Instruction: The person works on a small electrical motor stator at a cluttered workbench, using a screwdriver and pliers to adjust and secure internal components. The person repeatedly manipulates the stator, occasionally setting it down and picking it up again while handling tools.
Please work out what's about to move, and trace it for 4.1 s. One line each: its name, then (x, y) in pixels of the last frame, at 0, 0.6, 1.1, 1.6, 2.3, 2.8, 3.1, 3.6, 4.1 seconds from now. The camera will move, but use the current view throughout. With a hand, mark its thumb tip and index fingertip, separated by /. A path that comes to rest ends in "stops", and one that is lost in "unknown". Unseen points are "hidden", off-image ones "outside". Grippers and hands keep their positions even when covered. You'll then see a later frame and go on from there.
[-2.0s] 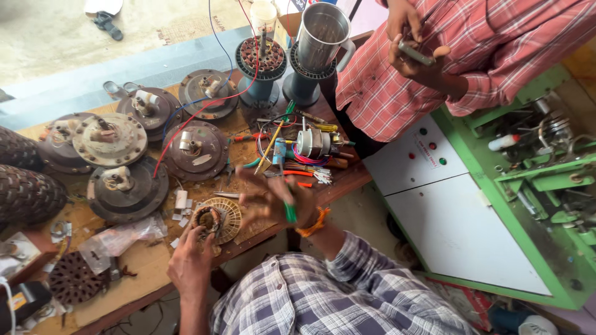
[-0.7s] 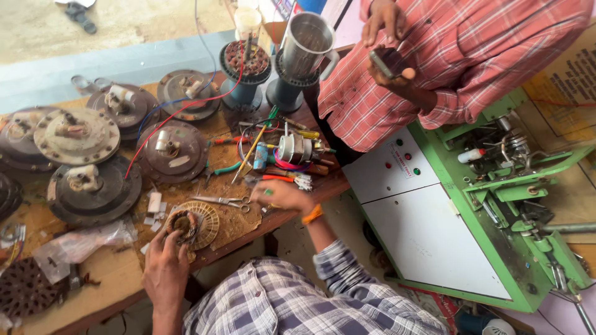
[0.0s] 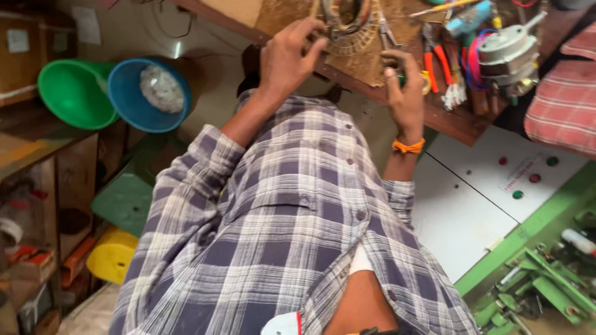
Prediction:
green-handled screwdriver: (399, 76) (387, 84) (493, 113) (504, 101) (344, 34) (338, 28) (332, 32) (365, 63) (350, 57)
left hand: (326, 39)/(322, 29) (317, 34)/(328, 20) (326, 45)/(334, 23) (329, 35)/(330, 19) (328, 29)/(338, 18) (325, 31)/(343, 13) (329, 26)/(348, 11) (337, 40)/(344, 24) (315, 34)/(318, 25)
right hand: (387, 67)/(384, 54) (392, 88)/(391, 82) (505, 111)/(514, 104) (496, 100)/(496, 90) (343, 58)/(341, 23) (347, 41)/(346, 16) (343, 52)/(345, 27) (357, 63)/(358, 33) (340, 58)/(346, 38)

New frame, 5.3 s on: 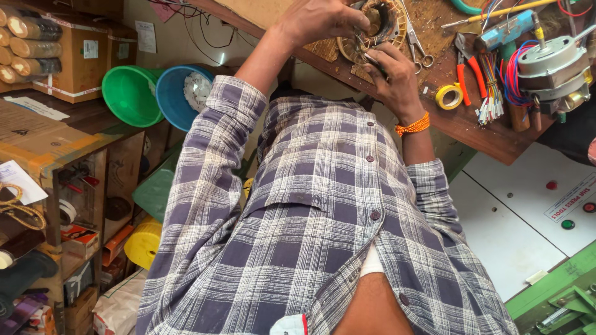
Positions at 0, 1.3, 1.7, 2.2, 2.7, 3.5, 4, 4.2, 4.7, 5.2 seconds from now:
copper-wound motor stator: (376, 21) (363, 26) (366, 24) (370, 26) (365, 18) stops
green-handled screwdriver: (372, 61) (360, 64) (362, 66) (400, 76) (473, 107) (495, 91) (444, 87) (420, 86) (372, 82) (511, 108)
left hand: (353, 36)/(367, 25) (349, 49)/(346, 47) (355, 51)/(346, 34) (350, 38)/(358, 28) (341, 52)/(357, 40) (359, 56)/(359, 37) (352, 42)/(360, 32) (346, 50)/(359, 32) (351, 43)/(374, 24) (345, 43)/(370, 34)
right hand: (363, 65)/(366, 52) (355, 70)/(367, 57) (360, 75)/(363, 55) (386, 56)/(385, 45) (482, 82)/(482, 77) (502, 75)/(497, 86) (554, 69)/(590, 60) (495, 70)/(489, 63) (365, 92)/(366, 84) (496, 105)/(501, 96)

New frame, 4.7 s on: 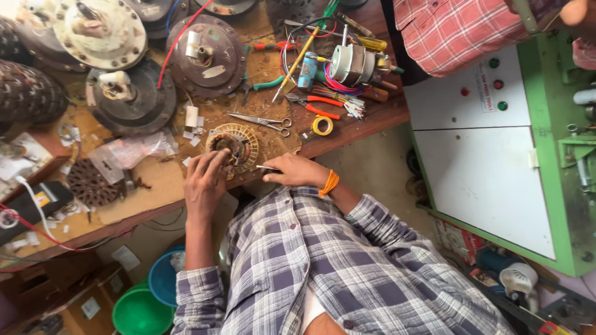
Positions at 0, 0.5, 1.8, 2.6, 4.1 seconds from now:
green-handled screwdriver: (268, 168) (360, 102) (275, 156) (275, 143) (271, 158)
left hand: (227, 169)/(227, 151) (224, 172)/(230, 158) (229, 164)/(226, 152) (226, 166)/(223, 159) (211, 178)/(212, 177)
right hand: (269, 178)/(266, 172) (351, 108)/(350, 101) (261, 162)/(255, 161) (265, 146)/(260, 144) (272, 147)/(269, 149)

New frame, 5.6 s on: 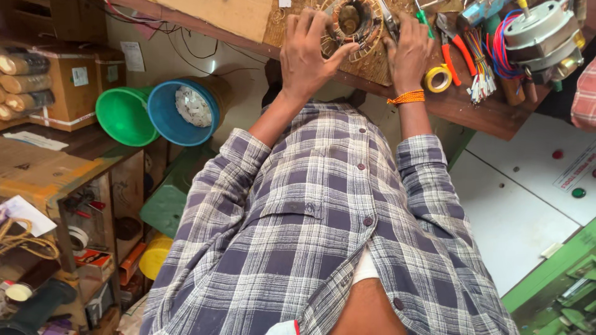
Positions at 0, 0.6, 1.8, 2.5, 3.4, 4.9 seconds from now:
copper-wound motor stator: (352, 20) (345, 21) (338, 22) (341, 24) (342, 23) (349, 20)
steel scissors: (389, 22) (396, 64) (355, 71) (354, 74) (355, 67) (357, 70)
left hand: (353, 45)/(328, 28) (343, 54)/(335, 26) (335, 54)/(327, 25) (336, 57)/(327, 19) (330, 54)/(329, 20) (346, 48)/(345, 9)
right hand: (386, 38)/(400, 13) (398, 79)/(399, 63) (363, 86)/(365, 71) (358, 88)/(358, 75) (363, 83)/(361, 68) (366, 78)/(365, 68)

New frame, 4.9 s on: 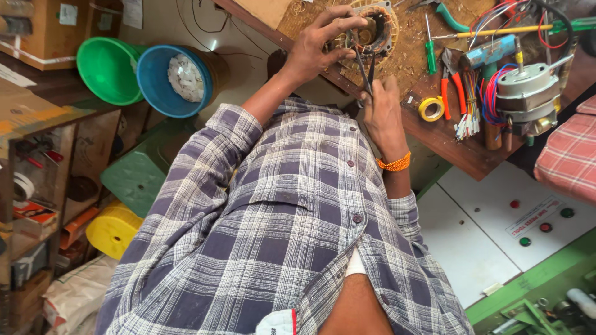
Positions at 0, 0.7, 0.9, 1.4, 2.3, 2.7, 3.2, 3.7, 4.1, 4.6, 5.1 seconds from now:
copper-wound motor stator: (370, 31) (356, 13) (353, 14) (352, 19) (350, 28) stops
steel scissors: (366, 79) (365, 67) (360, 66) (358, 66) (397, 30) (392, 62) stops
small bundle of lead wires: hidden hidden hidden hidden (332, 52) (338, 89) (346, 100) (360, 111) (352, 93) stops
left hand: (354, 58)/(362, 22) (361, 57)/(368, 19) (358, 57)/(366, 18) (356, 50)/(361, 15) (333, 53)/(329, 38) (342, 58)/(336, 48) (336, 81)/(340, 67) (346, 91)/(346, 84) (345, 89)/(348, 81) (343, 86)/(351, 85) (341, 82)/(348, 88)
right hand: (366, 92)/(367, 82) (375, 92)/(378, 60) (371, 93)/(374, 61) (367, 85)/(364, 61) (404, 59)/(404, 47) (385, 74)/(378, 68) (351, 91)/(344, 81) (432, 80)/(422, 68) (356, 98)/(351, 90) (350, 96)/(347, 97) (350, 94)/(352, 95)

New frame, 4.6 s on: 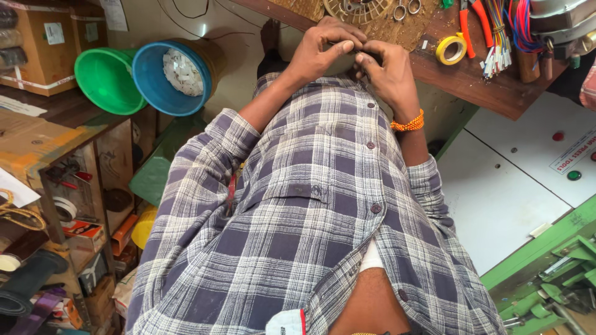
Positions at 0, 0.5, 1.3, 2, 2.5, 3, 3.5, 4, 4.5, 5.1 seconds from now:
copper-wound motor stator: (361, 3) (361, 3) (361, 3) (363, 5) (356, 2) (352, 3) (344, 0) outside outside outside
small bundle of lead wires: (359, 52) (360, 56) (430, 63) hidden hidden hidden hidden hidden hidden hidden
left hand: (351, 47)/(359, 44) (348, 42)/(356, 48) (327, 19)/(321, 9) (369, 12)/(355, 0) (363, 5)/outside outside outside unknown
right hand: (360, 56)/(357, 57) (359, 54)/(362, 54) (462, 21)/(458, 7) (416, 39)/(409, 32) (405, 53)/(399, 45) (408, 54)/(403, 46) (410, 54)/(404, 46) (412, 51)/(407, 43) (431, 47)/(425, 38) (467, 42)/(462, 32)

